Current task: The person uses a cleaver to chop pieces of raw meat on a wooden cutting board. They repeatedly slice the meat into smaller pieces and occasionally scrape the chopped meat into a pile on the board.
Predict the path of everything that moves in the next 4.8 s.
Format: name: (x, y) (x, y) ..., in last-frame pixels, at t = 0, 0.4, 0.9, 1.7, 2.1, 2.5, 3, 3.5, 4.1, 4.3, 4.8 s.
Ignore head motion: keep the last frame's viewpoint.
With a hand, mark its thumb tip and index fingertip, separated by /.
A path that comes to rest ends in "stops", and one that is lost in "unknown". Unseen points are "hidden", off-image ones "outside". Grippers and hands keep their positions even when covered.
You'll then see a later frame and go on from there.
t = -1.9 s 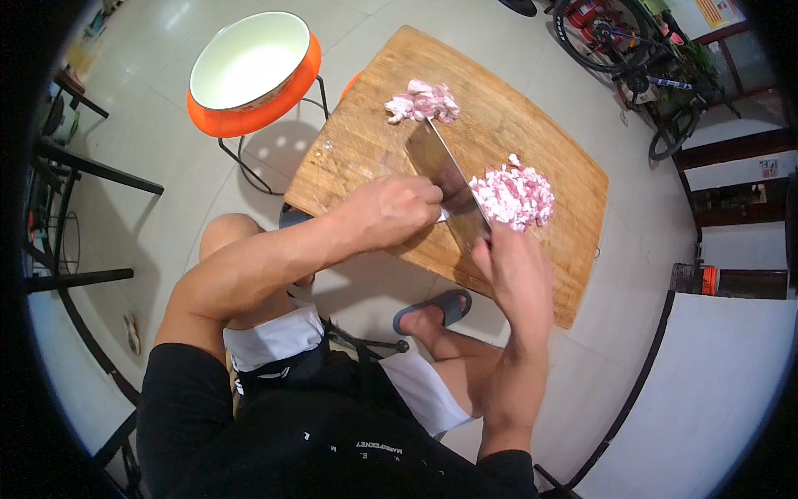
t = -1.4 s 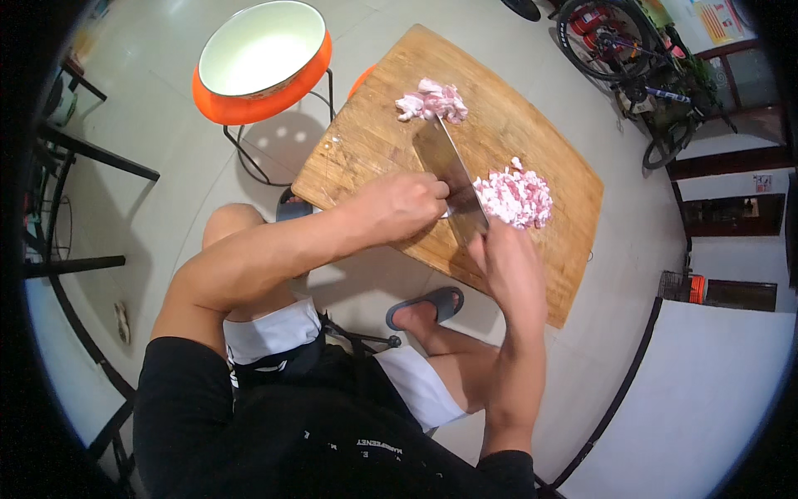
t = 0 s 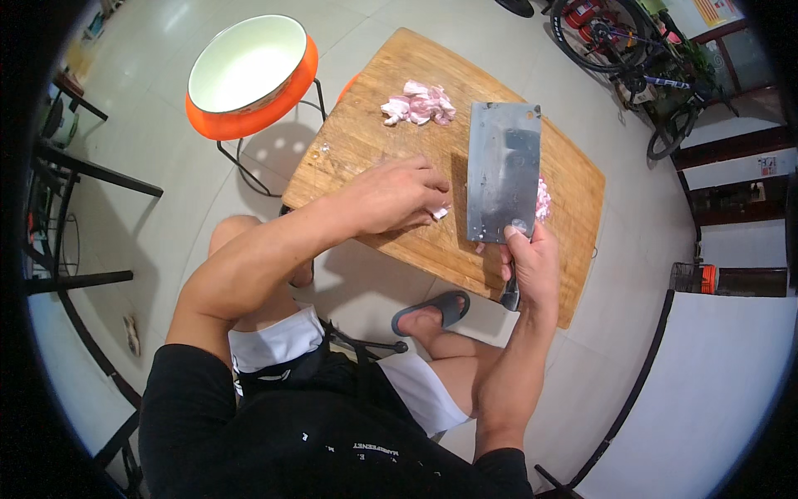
steel meat cleaver: (504, 173) (490, 173) (443, 189) (529, 174) (500, 180) (475, 201) (477, 207) (481, 211) (462, 161) (470, 204) (487, 195)
small piece of fatty raw meat: (438, 210) (447, 194) (442, 196) (435, 199) (443, 199) (449, 199) (452, 201) (453, 204) (449, 204) (451, 204) (448, 194)
left hand: (430, 217)/(445, 199) (443, 209)/(435, 195) (433, 211)/(439, 196) (456, 181)/(468, 165) (440, 212)/(444, 192) (446, 212)/(438, 202) stops
right hand: (506, 226)/(501, 229) (501, 234)/(502, 240) (490, 248)/(500, 225) (510, 231)/(504, 238) (508, 239)/(503, 250) (494, 260)/(496, 277) (494, 264)/(497, 283) (495, 268)/(497, 288) (475, 222)/(482, 237) (484, 253)/(489, 271) (498, 248)/(499, 263)

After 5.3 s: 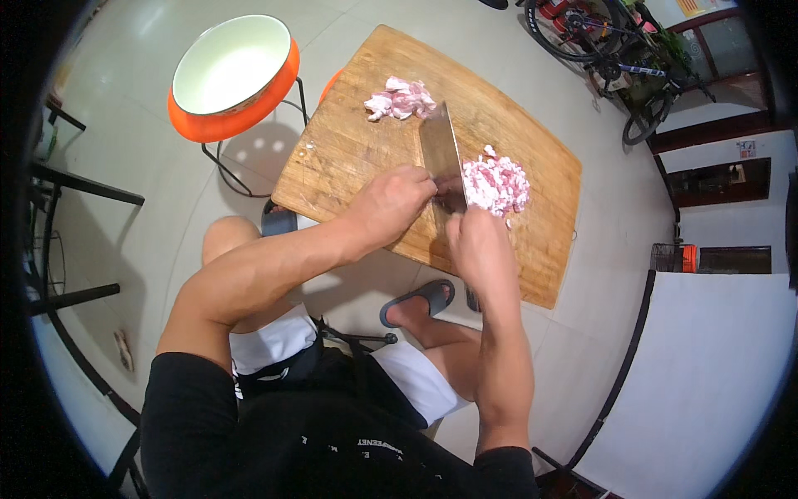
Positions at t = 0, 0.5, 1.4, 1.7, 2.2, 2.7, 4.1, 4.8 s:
steel meat cleaver: (444, 160) (449, 169) (444, 186) (444, 168) (453, 160) (441, 175) (441, 176) (433, 186)
small piece of fatty raw meat: (433, 188) (433, 190) hidden hidden (427, 196) hidden (423, 201) (419, 201)
left hand: (423, 203)/(426, 198) (419, 207)/(426, 200) (421, 209)/(422, 201) (417, 208)/(421, 200) (417, 207)/(417, 202) (413, 205)/(411, 203) (409, 213)/(410, 207) (409, 204)/(406, 201)
right hand: (458, 219)/(464, 237) (465, 222)/(469, 237) (459, 237)/(467, 250) (456, 220)/(462, 237) (464, 201)/(463, 221) (460, 228)/(467, 243) (462, 226)/(473, 241) (447, 233)/(458, 250)

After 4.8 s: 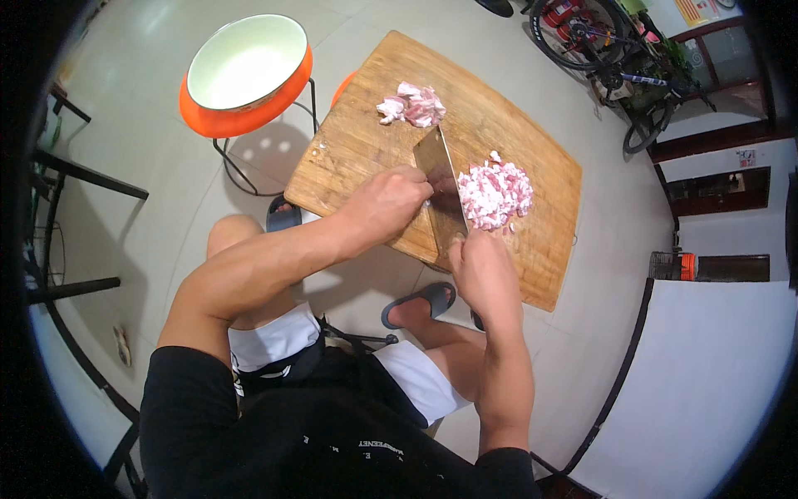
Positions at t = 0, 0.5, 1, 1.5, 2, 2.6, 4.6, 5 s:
steel meat cleaver: (441, 187) (463, 171) (459, 173) (449, 181) (446, 167) (486, 191) (447, 158) (467, 179)
left hand: (417, 204)/(414, 201) (429, 199)/(426, 196) (423, 195)/(423, 192) (425, 203)/(420, 198) (426, 207)/(421, 204) (447, 188)/(448, 181) (430, 192)/(423, 188) (434, 203)/(429, 198)
right hand: (454, 232)/(464, 249) (476, 204)/(474, 220) (476, 223)/(484, 233) (464, 228)/(473, 239) (454, 221)/(465, 234) (498, 225)/(496, 233) (467, 213)/(479, 227) (481, 220)/(483, 233)

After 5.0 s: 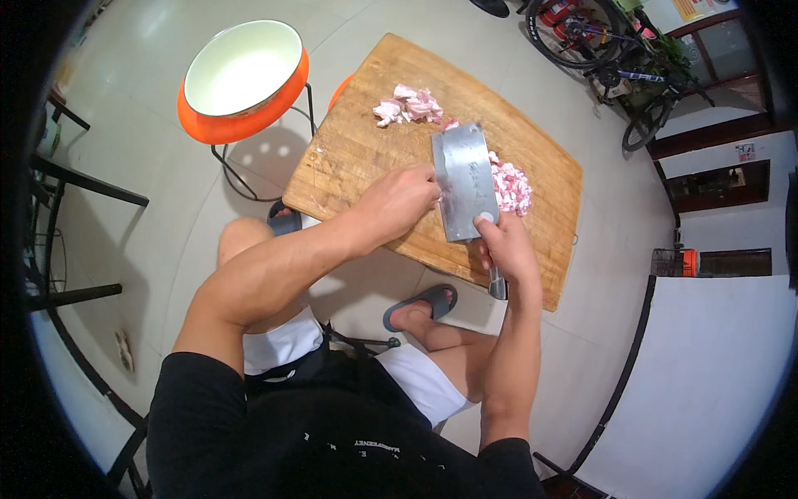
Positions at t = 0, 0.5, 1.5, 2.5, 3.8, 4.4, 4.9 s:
steel meat cleaver: (465, 182) (463, 201) (457, 169) (447, 160) (462, 210) (451, 192) (473, 187)
right hand: (479, 222)/(481, 236) (482, 249)/(486, 261) (469, 212)/(475, 223) (462, 214)/(472, 227) (478, 259)/(484, 273) (464, 241)/(476, 256) (484, 221)/(482, 234)

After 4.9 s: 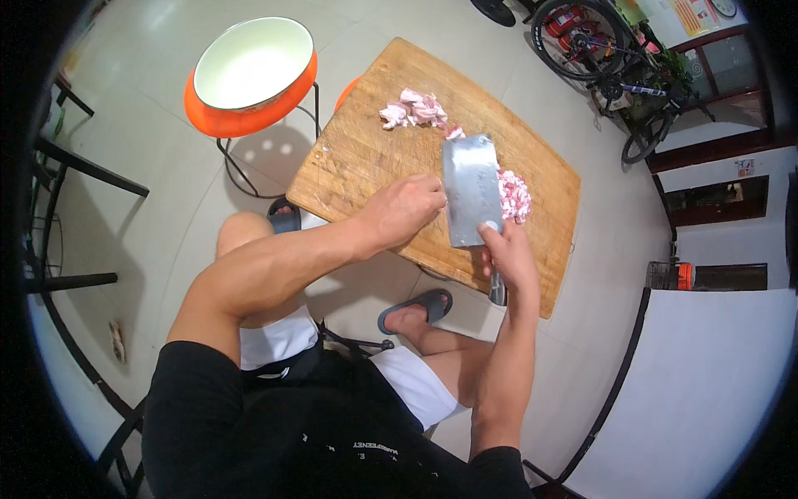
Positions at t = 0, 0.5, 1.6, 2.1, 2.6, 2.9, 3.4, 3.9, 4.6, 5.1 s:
steel meat cleaver: (473, 191) (461, 210) (480, 193) (455, 206) (445, 173) (449, 189) (497, 207) (537, 207) (504, 193) (442, 183)
pink chunk of raw meat: (455, 133) (455, 133) (455, 133) (455, 133) (455, 133) (455, 133) (455, 133) (464, 140) (421, 193) (425, 197)
left hand: (435, 213)/(431, 210) (426, 215)/(426, 210) (426, 219)/(424, 215) (420, 217)/(423, 211) (422, 213)/(423, 208) (427, 216)/(429, 207) (448, 197)/(445, 190) (454, 136)/(464, 127) (406, 184)/(410, 153) (404, 203)/(409, 198)
right hand: (482, 224)/(480, 238) (476, 256)/(483, 270) (486, 225)/(481, 237) (473, 253)/(481, 264) (458, 230)/(471, 242) (464, 240)/(474, 250) (507, 242)/(505, 252) (515, 244)/(509, 242) (488, 239)/(486, 236) (463, 242)/(471, 249)

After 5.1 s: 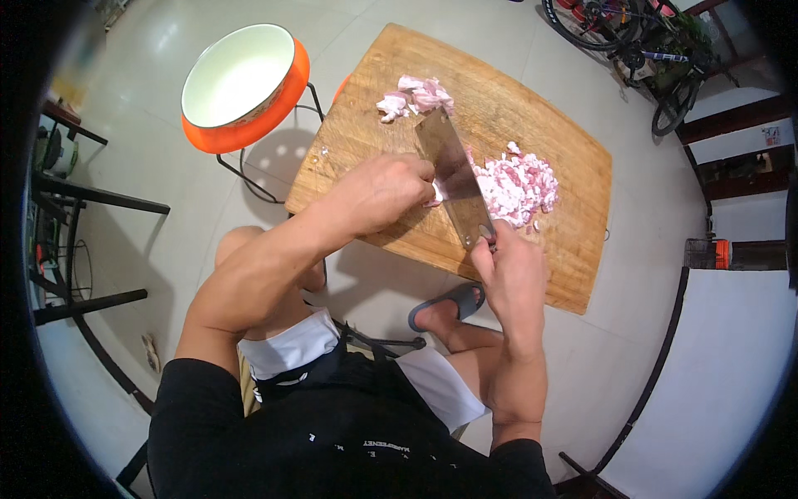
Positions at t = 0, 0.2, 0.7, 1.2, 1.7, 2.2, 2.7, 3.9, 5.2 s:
steel meat cleaver: (455, 176) (455, 183) (451, 171) (459, 144) (448, 178) (427, 146) (429, 141) (515, 153) (523, 164)
pink chunk of raw meat: (435, 193) (441, 198) (440, 202) (429, 199) (431, 202) hidden hidden (448, 176) (429, 204)
left hand: (415, 200)/(422, 195) (422, 205)/(426, 200) (426, 206)/(428, 201) (416, 203)/(424, 195) (417, 204)/(422, 198) (419, 206)/(420, 204) (429, 217)/(427, 214) (456, 166)/(472, 157) (431, 189)/(439, 178)
right hand: (483, 240)/(493, 246) (485, 243)/(495, 248) (478, 228)/(490, 228) (479, 207)/(488, 210) (483, 236)/(496, 239) (457, 214)/(472, 219) (466, 205)/(478, 205) (513, 201)/(507, 193) (517, 212)/(513, 206)

